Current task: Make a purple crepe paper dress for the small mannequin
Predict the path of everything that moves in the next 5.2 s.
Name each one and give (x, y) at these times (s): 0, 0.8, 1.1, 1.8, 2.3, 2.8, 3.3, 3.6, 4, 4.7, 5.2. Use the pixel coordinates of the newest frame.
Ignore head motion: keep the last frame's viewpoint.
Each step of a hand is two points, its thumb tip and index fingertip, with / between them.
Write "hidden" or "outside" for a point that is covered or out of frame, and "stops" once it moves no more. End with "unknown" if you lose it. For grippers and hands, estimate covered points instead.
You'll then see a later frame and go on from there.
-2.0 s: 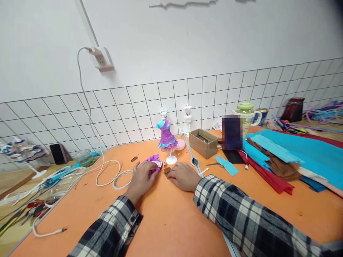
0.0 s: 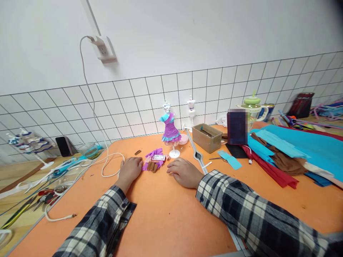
brown crepe paper strip: (153, 167) (163, 167) (176, 176) (175, 160) (174, 182) (168, 183) (165, 184) (165, 185) (166, 182) (164, 176) (166, 175)
small metal scissors: (215, 158) (215, 158) (215, 158) (215, 158) (215, 158) (215, 158) (214, 156) (222, 148) (225, 136) (179, 168) (180, 185)
left hand: (141, 160)/(143, 162) (162, 166)/(159, 170) (171, 170)/(168, 174) (158, 163)/(158, 167) (181, 189)/(181, 170) (172, 173)/(170, 179) (172, 173)/(172, 174) (172, 173)/(172, 175) (173, 172)/(171, 174) (168, 168)/(167, 166) (169, 174)/(169, 166)
right hand: (172, 173)/(167, 174) (173, 173)/(172, 159) (176, 183)/(175, 176) (194, 156)/(192, 156) (180, 179)/(178, 180) (217, 156)/(219, 160) (217, 156)/(216, 156) (218, 146)/(216, 147) (225, 135)/(223, 135) (174, 175)/(178, 171) (177, 193)/(176, 195)

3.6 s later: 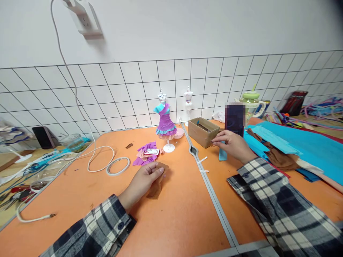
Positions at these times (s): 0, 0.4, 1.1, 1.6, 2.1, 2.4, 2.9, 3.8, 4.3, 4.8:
brown crepe paper strip: (158, 181) (159, 178) (156, 172) (159, 171) (164, 170) (164, 170) (166, 171) (162, 190) stops
small metal scissors: (219, 143) (223, 130) (173, 164) (173, 181) (176, 186) (176, 187) (175, 185) (175, 189) stops
left hand: (166, 168)/(166, 171) (166, 168)/(164, 170) (161, 164)/(161, 161) (162, 170)/(162, 162) (166, 178)/(168, 162) (169, 181)/(169, 164) (166, 182)/(165, 158) (168, 185)/(164, 193) (167, 183)/(165, 187) (167, 184)/(164, 187)
right hand: (215, 141)/(212, 142) (223, 129)/(221, 130) (168, 171)/(172, 167) (171, 191)/(169, 192) (173, 200)/(171, 197) (173, 202)/(172, 198) (176, 203)/(172, 199) (180, 199)/(170, 206) stops

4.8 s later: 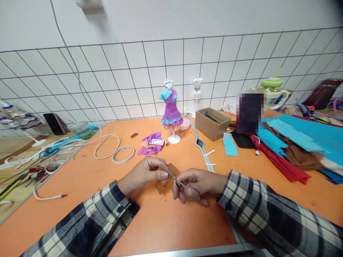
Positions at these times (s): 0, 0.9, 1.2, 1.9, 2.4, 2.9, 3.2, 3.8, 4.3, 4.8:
brown crepe paper strip: (167, 178) (167, 179) (168, 180) (166, 188) (169, 176) (170, 178) (163, 181) (166, 184) (164, 187) (164, 188)
left hand: (171, 176)/(168, 178) (170, 178)/(166, 181) (171, 179)/(168, 182) (173, 182)/(169, 184) (172, 176)/(169, 180) (175, 178)/(169, 184) (172, 173)/(171, 173) (174, 178)/(169, 183) (175, 181)/(171, 185) (176, 183)/(173, 185)

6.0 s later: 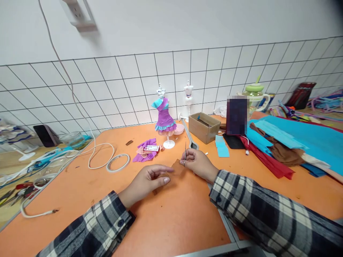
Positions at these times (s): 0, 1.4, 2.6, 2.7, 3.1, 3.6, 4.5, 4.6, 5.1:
brown crepe paper strip: (176, 169) (177, 173) (173, 165) (170, 165) (167, 161) (170, 164) (165, 174) stops
small metal scissors: (185, 154) (187, 156) (180, 180) (181, 179) (181, 177) (180, 179) (181, 186) stops
left hand: (171, 179)/(173, 172) (179, 184)/(176, 186) (170, 173)/(169, 171) (167, 170)/(168, 168) (165, 167)/(166, 166) (170, 171)/(168, 163) (172, 179)/(163, 182) (172, 180)/(165, 183) (171, 178)/(170, 176)
right hand: (180, 162)/(183, 161) (183, 162)/(185, 160) (179, 191)/(177, 201) (180, 189)/(177, 199) (179, 186)/(176, 193) (179, 193)/(176, 195) (183, 201)/(176, 204) stops

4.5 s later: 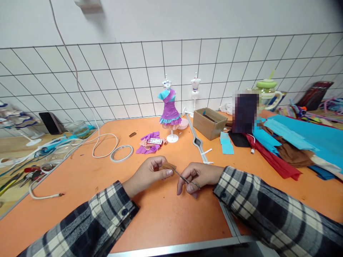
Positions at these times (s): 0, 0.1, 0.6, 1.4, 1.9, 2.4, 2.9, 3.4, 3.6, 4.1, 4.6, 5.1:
brown crepe paper strip: (169, 166) (168, 168) (168, 166) (170, 172) (169, 174) (169, 175) (169, 175) (169, 177) (169, 180) (169, 184) (170, 173) (171, 177)
left hand: (176, 172)/(166, 174) (176, 172)/(168, 175) (174, 171)/(174, 169) (175, 170)/(172, 173) (173, 166)/(175, 166) (173, 166)/(169, 173) (174, 171)/(175, 166) (175, 172)/(174, 174) (176, 176)/(174, 177) (177, 178)/(175, 180) (173, 167)/(173, 170) (175, 171)/(174, 174)
right hand: (187, 194)/(178, 196) (187, 194)/(178, 196) (187, 193)/(178, 195) (186, 189)/(173, 194) (184, 188)/(172, 191) (184, 190)/(172, 194) (184, 190)/(173, 194) (183, 191)/(176, 195) (184, 192)/(176, 197) (185, 194)/(175, 198) (180, 188)/(174, 191) (183, 190)/(176, 194)

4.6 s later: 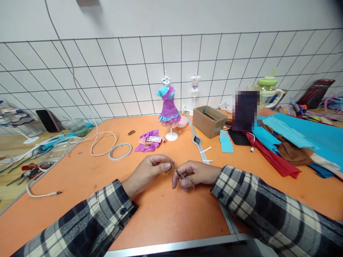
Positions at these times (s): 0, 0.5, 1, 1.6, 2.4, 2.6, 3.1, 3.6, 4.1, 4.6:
brown crepe paper strip: (169, 171) (170, 175) (170, 177) (170, 180) (170, 182) (170, 182) (169, 171) (169, 162) (174, 165) (176, 166)
small metal scissors: (181, 176) (182, 176) (181, 178) (181, 179) (180, 180) (180, 179) (183, 164) (193, 146) (186, 151) (184, 155)
small brown crepe paper rectangle: hidden hidden hidden hidden hidden hidden (176, 173) (195, 169) hidden hidden
left hand: (171, 165)/(172, 168) (173, 169)/(173, 173) (175, 173)/(174, 176) (176, 177)/(175, 179) (177, 179)/(176, 180) (177, 180)/(175, 181) (174, 165)/(173, 170) (166, 152)/(170, 151) (171, 161)/(165, 146) (176, 166)/(169, 148)
right hand: (179, 186)/(173, 189) (182, 189)/(174, 192) (182, 190)/(173, 193) (183, 193)/(176, 196) (180, 193)/(174, 196) (181, 192)/(171, 195) (183, 167)/(173, 177) (186, 145)/(183, 148) (178, 157)/(178, 154) (176, 162)/(175, 158)

